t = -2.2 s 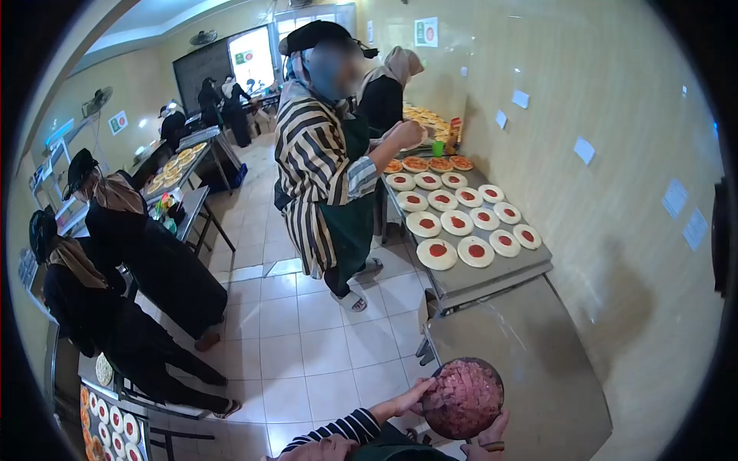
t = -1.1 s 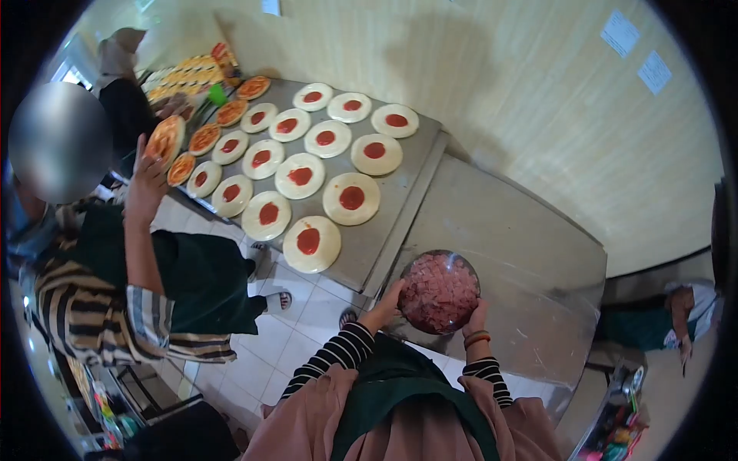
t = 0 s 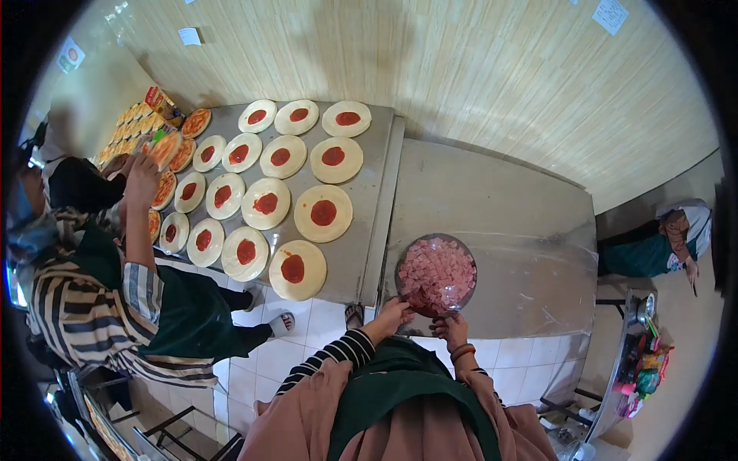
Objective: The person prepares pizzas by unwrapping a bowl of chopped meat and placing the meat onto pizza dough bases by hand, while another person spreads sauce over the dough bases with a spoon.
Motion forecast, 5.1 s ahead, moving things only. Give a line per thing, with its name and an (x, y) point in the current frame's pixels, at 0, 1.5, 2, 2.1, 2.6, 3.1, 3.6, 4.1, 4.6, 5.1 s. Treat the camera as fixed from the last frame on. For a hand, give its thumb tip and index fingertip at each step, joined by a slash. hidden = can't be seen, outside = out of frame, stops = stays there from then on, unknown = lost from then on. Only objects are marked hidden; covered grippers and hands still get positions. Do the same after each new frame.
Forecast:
pizza base spread with sauce: (183, 153) (183, 153) (183, 153) (183, 153) (183, 153) (183, 153) (180, 152) (179, 154) (172, 151) (177, 190)
dough base with sauce dollop: (336, 159) (336, 159) (336, 159) (336, 159) (336, 159) (336, 159) (336, 159) (341, 158) (348, 167) (238, 142)
left hand: (409, 303)/(413, 297) (429, 326)/(431, 333) (360, 314)/(373, 317) (322, 296)/(338, 296) (213, 181)/(216, 177) (174, 162)/(178, 162) (171, 170)/(177, 160) (166, 166)/(171, 152) (158, 162)/(166, 146) (157, 203)/(166, 186)
right hand: (447, 315)/(445, 314) (449, 322)/(445, 325) (452, 302)/(448, 307) (447, 286)/(441, 289) (380, 169)/(378, 170) (369, 160)/(368, 167) (356, 158)/(353, 160) (359, 155)/(348, 153) (366, 160)/(356, 157) (246, 123)/(236, 126)

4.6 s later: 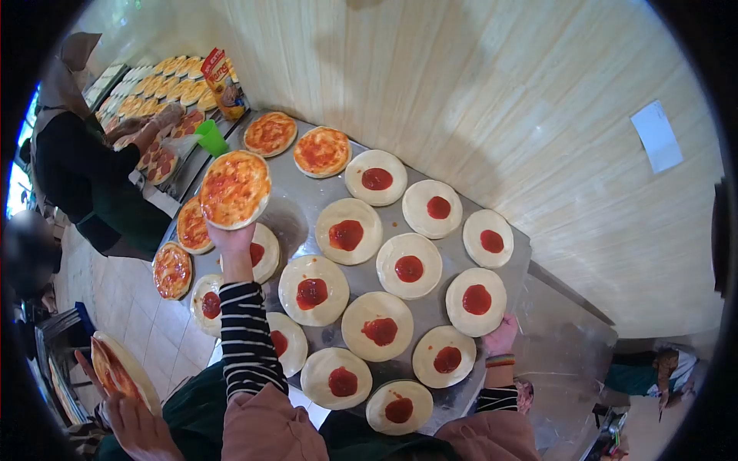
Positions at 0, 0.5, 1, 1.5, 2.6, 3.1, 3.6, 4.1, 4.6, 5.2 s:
pizza base spread with sauce: (235, 189) (249, 307) (263, 322) (348, 305) (496, 254) (493, 248) stops
pizza base spread with sauce: (195, 226) (195, 226) (195, 226) (195, 226) (195, 226) (195, 226) (199, 220) (194, 228) (188, 229) (468, 302)
dough base with sauce dollop: (476, 301) (347, 213) (281, 198) stops
dough base with sauce dollop: (489, 239) (489, 239) (489, 239) (489, 239) (541, 305) (520, 305) (311, 175) (239, 176) stops
left hand: (208, 202)/(226, 178) (221, 320)/(236, 288) (233, 331)/(252, 303) (302, 304)/(332, 280) (481, 244)/(496, 238) (237, 226)/(246, 224) (180, 253)/(191, 241) (171, 249)/(182, 224) (168, 250)/(175, 225) (443, 302)/(467, 286)
right hand: (506, 313)/(494, 302) (384, 208)/(363, 202) (314, 173)/(294, 178) (503, 266)/(499, 266) (555, 330)/(551, 310) (541, 334)/(531, 313) (344, 183)/(326, 168) (247, 166)/(243, 165) (247, 147)/(243, 148) (600, 375)/(588, 356)

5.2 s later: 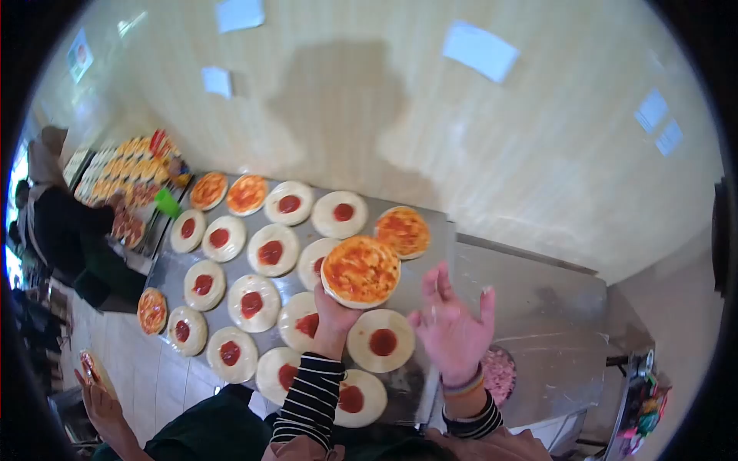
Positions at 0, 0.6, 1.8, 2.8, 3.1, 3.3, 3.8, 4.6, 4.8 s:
clear plastic wrap: hidden (484, 389) (484, 389) (484, 389) (484, 389) (484, 389) (488, 396) (511, 402) (518, 397)
pizza base spread with sauce: (361, 272) (408, 283) stops
left hand: (329, 273)/(348, 255) (378, 277)/(391, 268) (523, 381)/(544, 362) outside outside outside/(542, 447) (469, 417)/(470, 418) (474, 410)/(464, 408) (479, 398)/(471, 395)
right hand: (492, 289)/(445, 266) (635, 400)/(612, 412) unknown

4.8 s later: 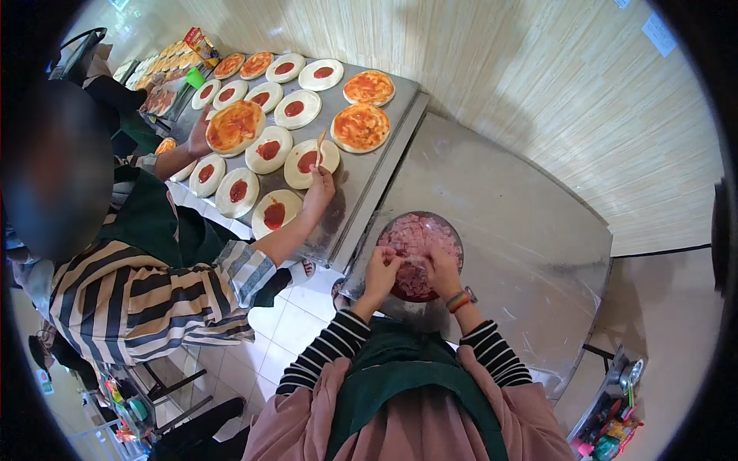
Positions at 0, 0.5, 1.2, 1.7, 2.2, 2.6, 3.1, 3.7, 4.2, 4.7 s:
clear plastic wrap: (416, 248) (417, 245) (403, 229) stops
handful of chopped meat: hidden hidden hidden hidden (404, 278) (427, 253) (431, 228) (438, 224) (433, 235) (425, 253)
left hand: (398, 258)/(390, 252) (388, 283)/(384, 279) (410, 281)/(397, 277) (407, 273)/(400, 274) (401, 263)/(404, 264) (423, 236)/(433, 241) (428, 208)/(446, 203) (431, 208)/(449, 201) (429, 212)/(449, 207) (419, 236)/(435, 231)
right hand: (425, 261)/(427, 256) (446, 261)/(449, 250) (417, 287)/(434, 275) (422, 280)/(427, 271) (435, 269)/(436, 265) (434, 248)/(434, 241) (444, 229)/(442, 218) (454, 211)/(451, 203) (459, 214)/(457, 207) (461, 184)/(459, 179)

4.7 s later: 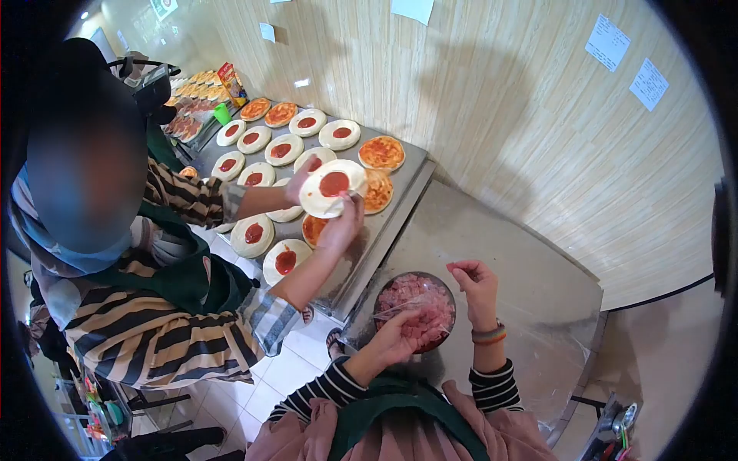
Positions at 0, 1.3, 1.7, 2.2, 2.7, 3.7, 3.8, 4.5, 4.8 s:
handful of chopped meat: (420, 326) (331, 311) (334, 296) (346, 292) (358, 243) (354, 237) (358, 236) (359, 243) (350, 237)
left hand: (416, 312)/(430, 308) (338, 261)/(341, 258) (332, 279)/(344, 278) (346, 278)/(361, 279) (352, 231)/(366, 225) (347, 226)/(366, 221) (349, 225)/(366, 219) (353, 233)/(368, 228) (344, 226)/(359, 221)
right hand: (457, 269)/(456, 264) (393, 181)/(392, 183) (388, 175)/(388, 176) (381, 173)/(385, 172) (368, 222)/(372, 219) (361, 180)/(362, 178) (357, 205)/(358, 201) (387, 186)/(390, 187) (384, 189)/(387, 189)

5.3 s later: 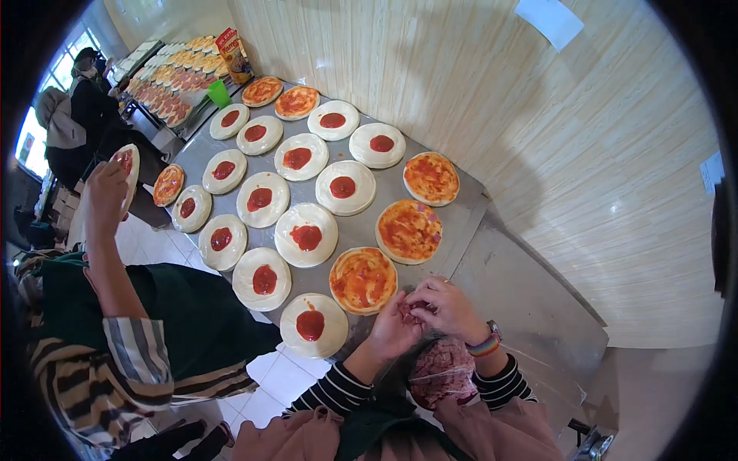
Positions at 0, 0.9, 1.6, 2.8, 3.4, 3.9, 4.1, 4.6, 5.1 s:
handful of chopped meat: (412, 310) (380, 301) (356, 291) (351, 283) (349, 283) (348, 287) (354, 285) (342, 291) (358, 295)
left hand: (399, 291)/(424, 292) (381, 287)/(388, 283) (356, 273)/(363, 270) (352, 268)/(356, 265) (340, 268)/(355, 257) (342, 271)/(361, 254) (349, 273)/(368, 258) (337, 278)/(355, 263) (352, 280)/(372, 264)
right hand: (417, 313)/(413, 303) (410, 247)/(412, 250) (394, 212)/(398, 211) (366, 251)/(368, 248) (386, 222)/(389, 221) (368, 277)/(368, 270) (375, 280)/(377, 273) (389, 235)/(393, 233) (366, 286)/(366, 279)

